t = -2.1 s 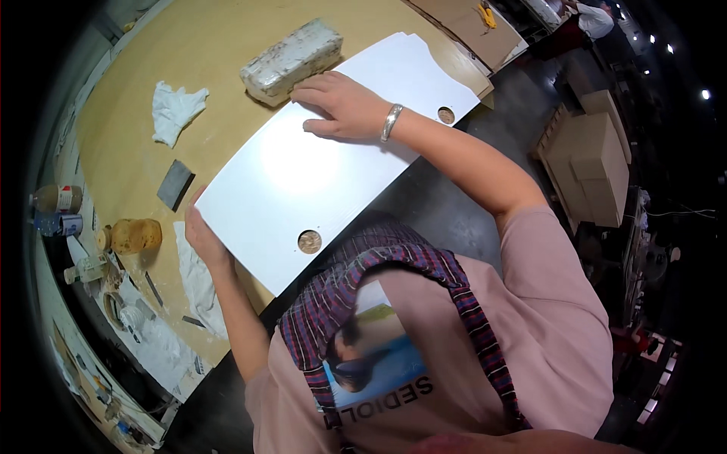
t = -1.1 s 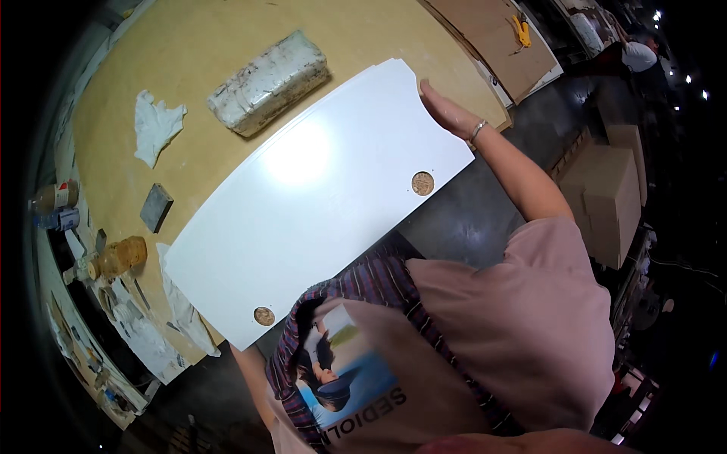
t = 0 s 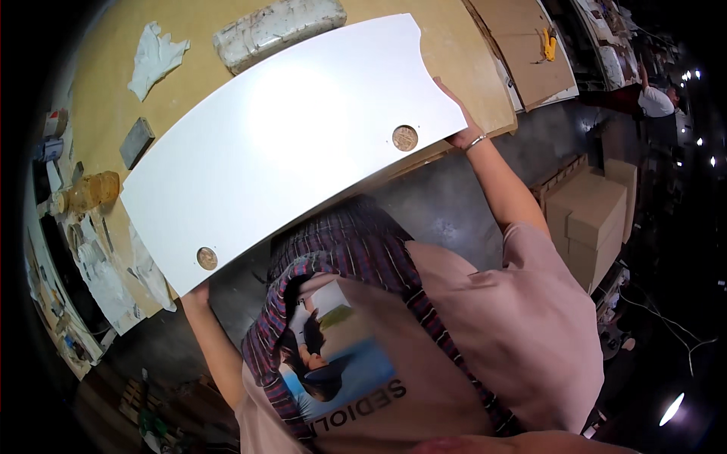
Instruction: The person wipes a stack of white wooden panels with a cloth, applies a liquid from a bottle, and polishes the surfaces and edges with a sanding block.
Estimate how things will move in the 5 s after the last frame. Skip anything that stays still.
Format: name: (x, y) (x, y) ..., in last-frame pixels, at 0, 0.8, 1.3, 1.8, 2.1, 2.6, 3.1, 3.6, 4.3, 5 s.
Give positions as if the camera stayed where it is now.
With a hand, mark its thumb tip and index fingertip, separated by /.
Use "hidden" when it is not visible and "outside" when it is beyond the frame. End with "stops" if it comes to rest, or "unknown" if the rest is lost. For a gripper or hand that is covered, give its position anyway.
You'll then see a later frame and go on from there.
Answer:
stack of white wooden panels: (295, 142) (276, 129) (285, 133) (285, 124) (327, 93) (284, 153) (275, 160) (248, 170) (217, 203) (236, 195)
long white cloth: (150, 270) (150, 270) (150, 270) (150, 270) (150, 270) (110, 230) (115, 224) stops
left hand: (173, 258)/(181, 245) (217, 263)/(198, 244) (224, 252)/(208, 248) (232, 250)/(210, 240) (220, 260)/(198, 238) (119, 211)/(99, 205) (95, 186)/(91, 185) (161, 124)/(197, 124) (137, 181)/(169, 152) (165, 163)/(183, 147)
right hand: (434, 78)/(408, 85) (419, 145)/(416, 117) (415, 126)/(418, 101) (439, 121)/(435, 110) (439, 135)/(443, 118) (262, 258)/(269, 252) (234, 261)/(244, 252) (219, 256)/(237, 236) (205, 278)/(239, 257) (211, 255)/(240, 256)

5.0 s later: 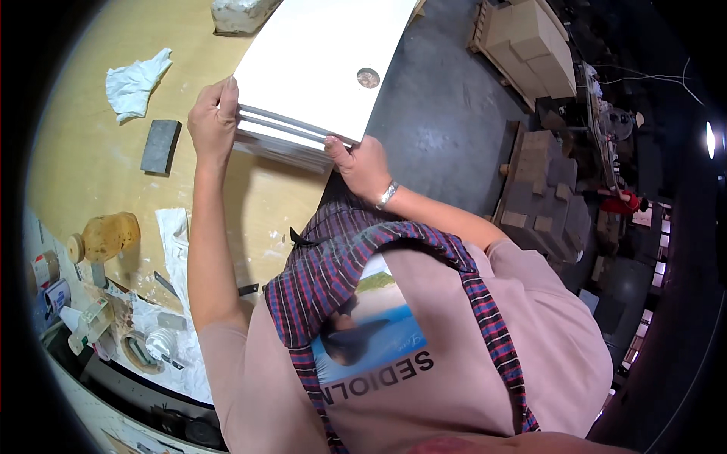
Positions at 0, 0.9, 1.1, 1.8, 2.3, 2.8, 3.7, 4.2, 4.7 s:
stack of white wooden panels: (324, 62) (304, 33) (302, 29) (312, 31) (263, 71) (300, 66) (324, 66) stops
left hand: (233, 81)/(235, 80) (173, 140)/(183, 129) (172, 146)/(180, 136) (188, 148)/(177, 140) (171, 154)/(179, 152) (198, 125)/(211, 118) (259, 92)/(246, 66) (251, 99)/(242, 80) (248, 101)/(247, 94)
right hand: (321, 142)/(339, 148) outside outside outside (383, 42)/(376, 35) (304, 131)/(314, 112) (324, 150)/(354, 129) (330, 149)/(346, 139) (326, 150)/(343, 164)

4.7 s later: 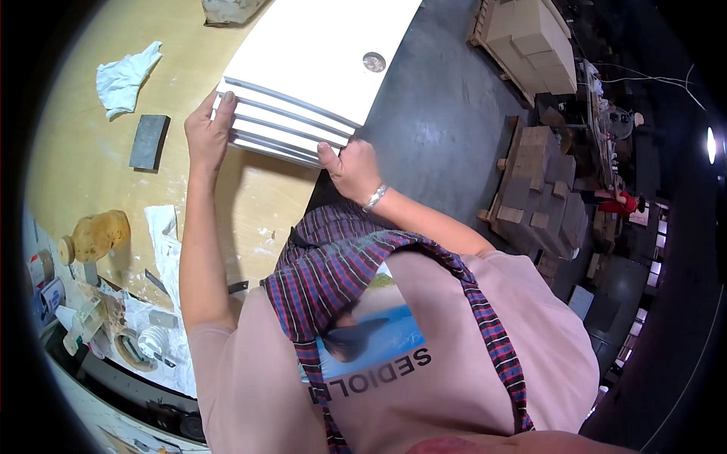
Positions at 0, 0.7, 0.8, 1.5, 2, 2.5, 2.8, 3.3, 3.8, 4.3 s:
left hand: (235, 95)/(236, 88) (229, 102)/(231, 96) (230, 105)/(231, 98) (223, 110)/(229, 105) (228, 111)/(230, 105) (234, 102)/(235, 106) (237, 107)/(231, 104) (242, 100)/(234, 101) (245, 94)/(233, 102) (246, 87)/(240, 99)
right hand: (316, 144)/(335, 159) (318, 146)/(338, 167) (313, 152)/(336, 166) (306, 162)/(332, 167) (310, 159)/(331, 155) (312, 153)/(332, 157) (302, 161)/(319, 157) (305, 157)/(322, 155) (307, 160)/(323, 156) (313, 129)/(337, 141)

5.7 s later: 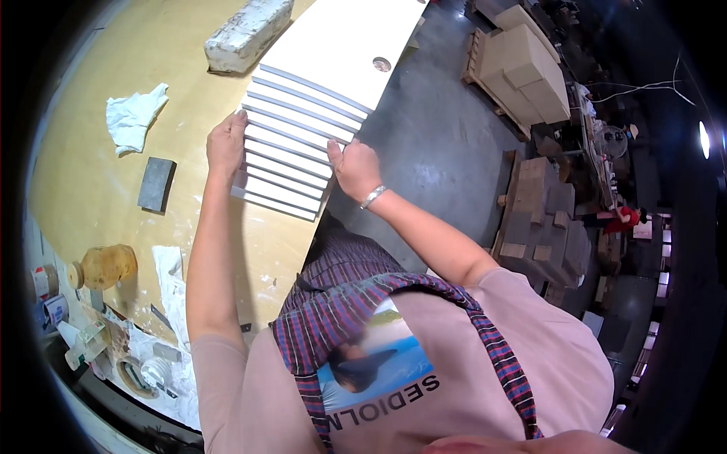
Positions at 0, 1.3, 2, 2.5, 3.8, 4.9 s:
stack of white wooden panels: (324, 91) (329, 72) stops
gray sanding block: (157, 184) (245, 96) (223, 154) (248, 128) (210, 139) (210, 139)
left hand: (244, 113)/(246, 119) (247, 97)/(217, 95) (229, 153)/(208, 160) (285, 129)/(256, 112) (296, 95)/(256, 81) (346, 111)/(295, 101)
right hand: (326, 142)/(345, 158) (254, 58)/(279, 61) (257, 49)/(284, 53) (258, 49)/(283, 51) (255, 50)/(275, 52) (251, 52)/(266, 56)

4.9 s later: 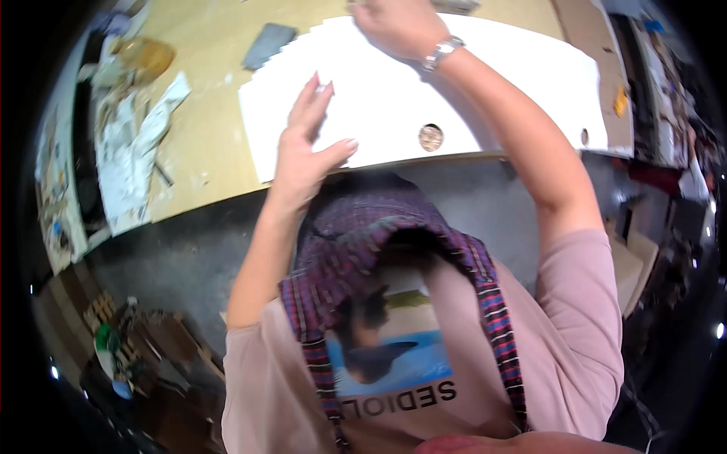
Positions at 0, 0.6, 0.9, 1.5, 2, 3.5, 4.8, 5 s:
thin dark metal blade: (164, 175) (163, 163) (205, 134) (359, 119) (340, 68) (303, 104) (324, 162) (323, 111)
left hand: (354, 142)/(335, 86) (166, 168)/(161, 164) (209, 129)/(212, 115) (348, 108)/(353, 104) (341, 83)/(351, 75) (305, 113)/(310, 108) (322, 149)/(330, 150) (317, 122)/(324, 124)
right hand: (356, 6)/(379, 22) (378, 7)/(397, 24) (366, 16)/(394, 25) (376, 14)/(395, 30) (372, 14)/(389, 31) outside/(389, 20) (373, 4)/(403, 21) (370, 2)/(402, 26)

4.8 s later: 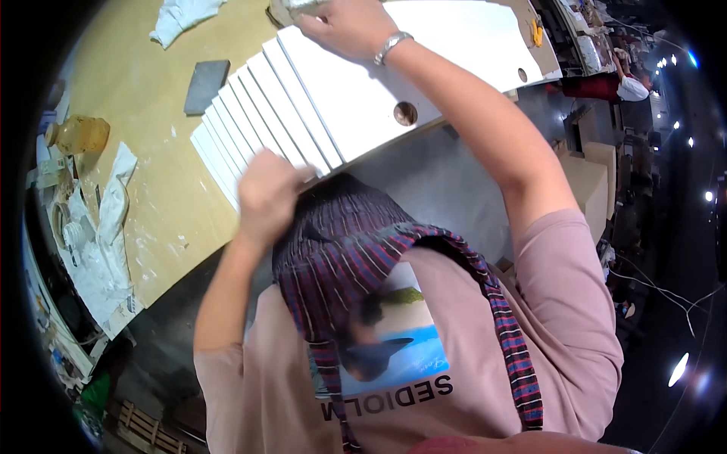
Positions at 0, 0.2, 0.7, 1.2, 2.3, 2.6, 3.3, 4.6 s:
stack of white wooden panels: (363, 85) (363, 85) (363, 85) (363, 85) (363, 85) (333, 106) (328, 121) (332, 123)
thin dark metal blade: (310, 175) (291, 128) (265, 122) (284, 175) (199, 106) (231, 81) (235, 71) (212, 88)
left hand: (297, 166)/(306, 165) (282, 144)/(291, 143) (254, 126)/(253, 122) (274, 171)/(279, 167) (212, 103)/(210, 102) (242, 83)/(246, 71) (253, 82)/(258, 70) (225, 90)/(228, 80)
right hand: (302, 17)/(329, 26) (299, 15)/(330, 30) (302, 18)/(329, 28) (302, 16)/(333, 26) (326, 7)/(333, 7) (335, 179)/(345, 184) (298, 167)/(322, 170) (278, 184)/(301, 204)

